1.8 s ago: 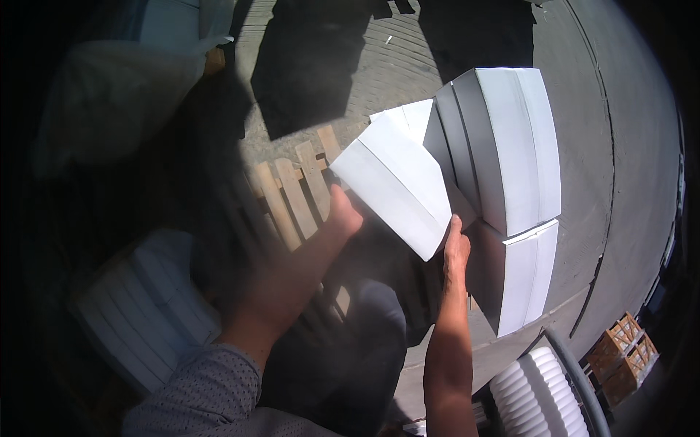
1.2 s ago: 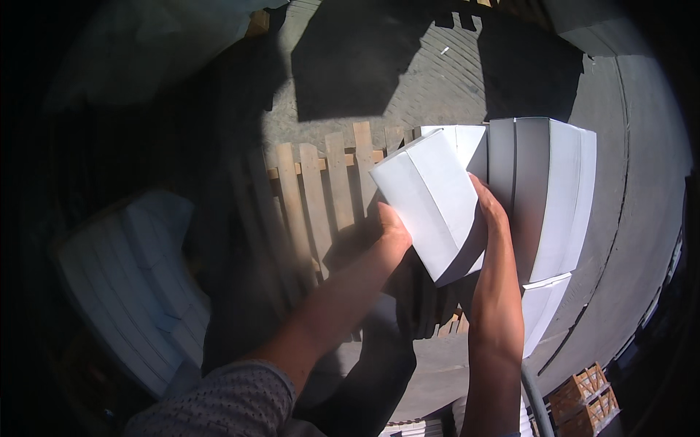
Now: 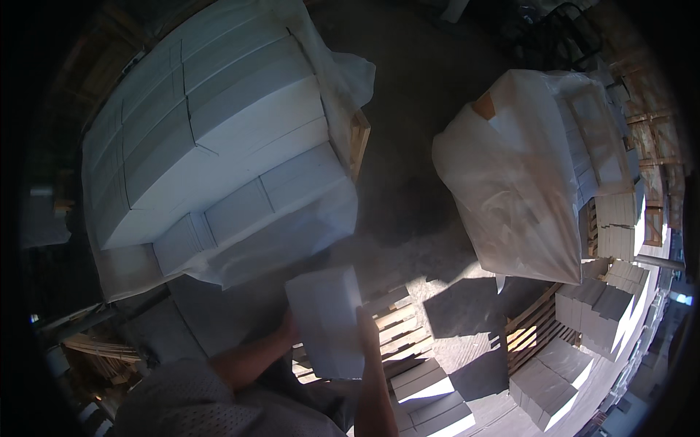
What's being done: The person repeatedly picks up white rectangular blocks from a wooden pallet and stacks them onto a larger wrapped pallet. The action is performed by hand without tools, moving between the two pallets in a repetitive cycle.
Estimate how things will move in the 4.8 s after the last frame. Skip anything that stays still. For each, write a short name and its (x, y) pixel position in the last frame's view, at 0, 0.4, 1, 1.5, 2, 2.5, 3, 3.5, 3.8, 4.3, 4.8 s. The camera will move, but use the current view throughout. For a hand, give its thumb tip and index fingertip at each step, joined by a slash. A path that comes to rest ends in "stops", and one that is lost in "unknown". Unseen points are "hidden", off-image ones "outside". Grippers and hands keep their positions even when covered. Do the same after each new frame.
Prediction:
white rectangular box: (327, 322) (305, 274) (292, 263) (253, 230) (256, 224) (255, 216) (252, 219) (235, 217) stops
left hand: (305, 305)/(316, 302) (255, 265)/(274, 252) (259, 269)/(262, 259) (235, 249)/(240, 241) (239, 246)/(241, 236) (234, 235)/(235, 226) (252, 241)/(255, 237) (184, 136)/(173, 123) (183, 136)/(173, 123) (189, 128)/(183, 118) (195, 121)/(193, 119)
right hand: (357, 314)/(357, 308) (319, 252)/(324, 245) (290, 236)/(302, 233) (226, 210)/(239, 206) (263, 197)/(272, 194) (256, 190)/(271, 188) (291, 238)/(295, 234) (292, 282)/(293, 280) (318, 295)/(317, 290) (308, 349)/(307, 345) (257, 362)/(262, 360)

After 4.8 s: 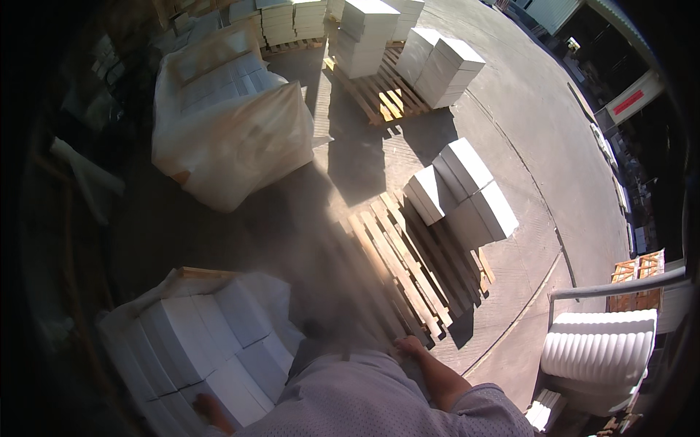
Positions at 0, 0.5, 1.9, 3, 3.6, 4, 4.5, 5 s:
white rectangular box: (431, 193) (431, 193) (431, 193) (426, 206) (406, 232) (382, 260) (343, 274) (283, 306)
left hand: (203, 395)/(202, 397) (264, 350)/(253, 349) (413, 179)/(404, 179) (411, 207)/(416, 204) (394, 235)/(399, 231) (368, 270)/(372, 262) (340, 284)/(342, 278) (287, 303)/(287, 300)
right hand: (397, 349)/(396, 346) (405, 297)/(405, 302) (452, 227)/(447, 232) (431, 187)/(432, 192) (413, 215)/(413, 224) (391, 245)/(391, 249) (339, 254)/(339, 255) (268, 296)/(266, 290)

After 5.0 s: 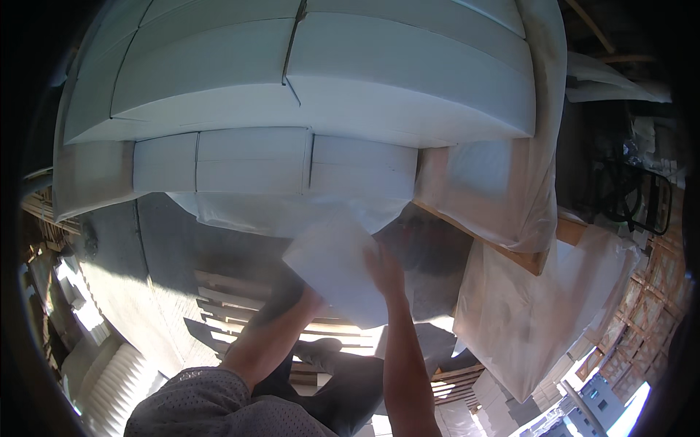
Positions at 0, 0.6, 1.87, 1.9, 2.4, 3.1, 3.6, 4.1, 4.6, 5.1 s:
white rectangular box: (339, 268) (363, 207) (368, 179) (368, 178) (363, 167) stops
left hand: (339, 271)/(342, 261) (374, 232)/(356, 217) (327, 195)/(339, 189) (329, 200)/(341, 196) (414, 160)/(421, 139) (428, 54)/(420, 22) (423, 33)/(402, 9) (368, 45)/(354, 30) (353, 341)/(349, 333) (372, 383)/(372, 371)
right hand: (367, 255)/(375, 248) (363, 175)/(376, 181) (387, 199)/(380, 191) (386, 200)/(379, 194) (411, 287)/(405, 285) (372, 364)/(365, 359) (289, 400)/(284, 392) (263, 414)/(261, 411) (302, 401)/(299, 390) (316, 390)/(320, 385)

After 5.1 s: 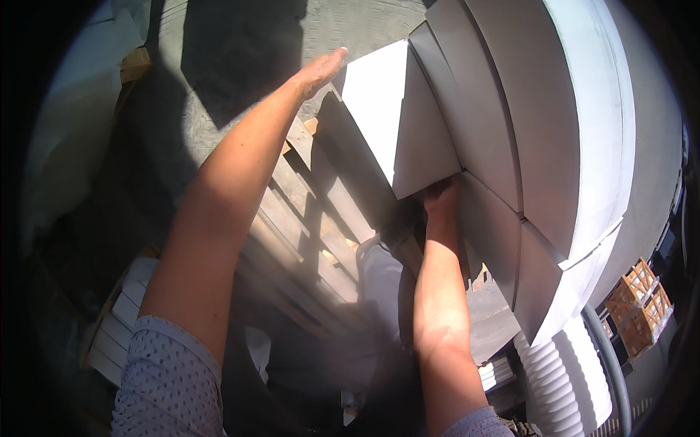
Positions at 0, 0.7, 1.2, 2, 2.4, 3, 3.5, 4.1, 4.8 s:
white rectangular box: (392, 122) (395, 120) (323, 178) (213, 350) (152, 412) (150, 414) (168, 403) (225, 401) (231, 395)
left hand: (347, 50)/(339, 57) (368, 52)/(363, 63) (243, 171)/(258, 166) (216, 331)/(228, 323) (178, 391)/(181, 382) (178, 414)/(176, 406) (201, 409)/(200, 401) (258, 392)/(256, 385) (260, 393)/(259, 387)
right hand: (458, 167)/(443, 154) (430, 150)/(435, 137) (414, 151)/(392, 150) (212, 347)/(224, 328) (114, 384)/(123, 369) (108, 366)/(113, 360) (126, 350)/(133, 345) (188, 376)/(192, 369) (222, 380)/(215, 371)

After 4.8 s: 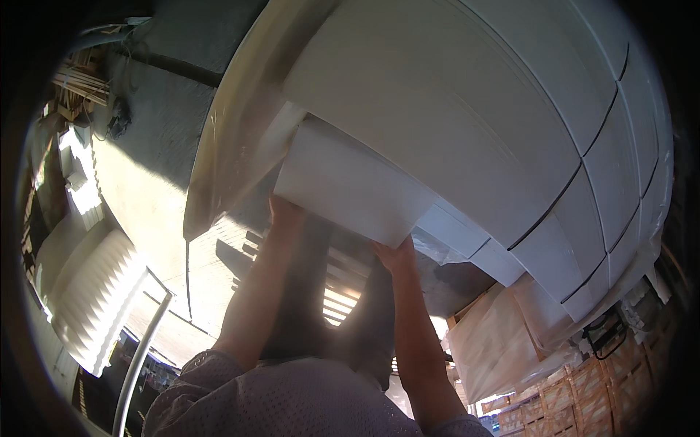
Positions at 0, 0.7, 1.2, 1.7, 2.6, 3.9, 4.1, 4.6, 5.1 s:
white rectangular box: (352, 184) (364, 172) (338, 167) (322, 146) (346, 156) (373, 144) stops
left hand: (294, 182)/(300, 172) (288, 149)/(307, 141) (295, 154)/(288, 144) (295, 80)/(285, 79) (368, 185)/(368, 161) (555, 204)/(574, 180) (562, 202)/(578, 177) (567, 167)/(571, 137) (499, 252)/(519, 237)
right hand: (375, 236)/(392, 216) (391, 209)/(397, 196) (394, 207)/(401, 195) (399, 195)/(386, 187) (402, 217)/(385, 206) (426, 282)/(427, 282) (381, 298)/(383, 297) (278, 297)/(273, 294) (261, 275)/(258, 269)

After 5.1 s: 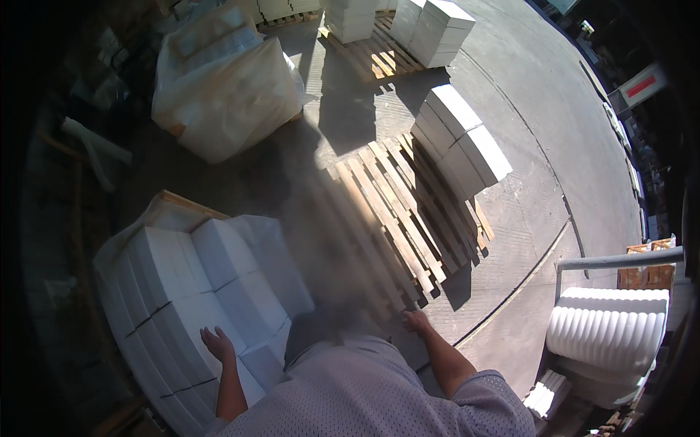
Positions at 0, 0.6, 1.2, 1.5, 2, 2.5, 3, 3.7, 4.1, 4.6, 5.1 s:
white rectangular box: (486, 155) (486, 155) (486, 155) (486, 155) (480, 157) (475, 167) (475, 172) (412, 234) (378, 261) (312, 294) (284, 285)
left hand: (216, 330)/(205, 330) (272, 294)/(272, 301) (333, 206)/(333, 214) (378, 199)/(377, 208) (453, 168)/(453, 179) (461, 158)/(467, 164) (461, 156)/(468, 161) unknown
right hand: (403, 316)/(404, 319) (415, 309)/(415, 308) (424, 317)/(426, 314) (458, 284)/(457, 287) (501, 154)/(504, 156) (495, 148)/(494, 163) (490, 154)/(484, 160) (432, 209)/(424, 219) (378, 234)/(377, 234) (304, 289)/(287, 272) (265, 293)/(251, 288)

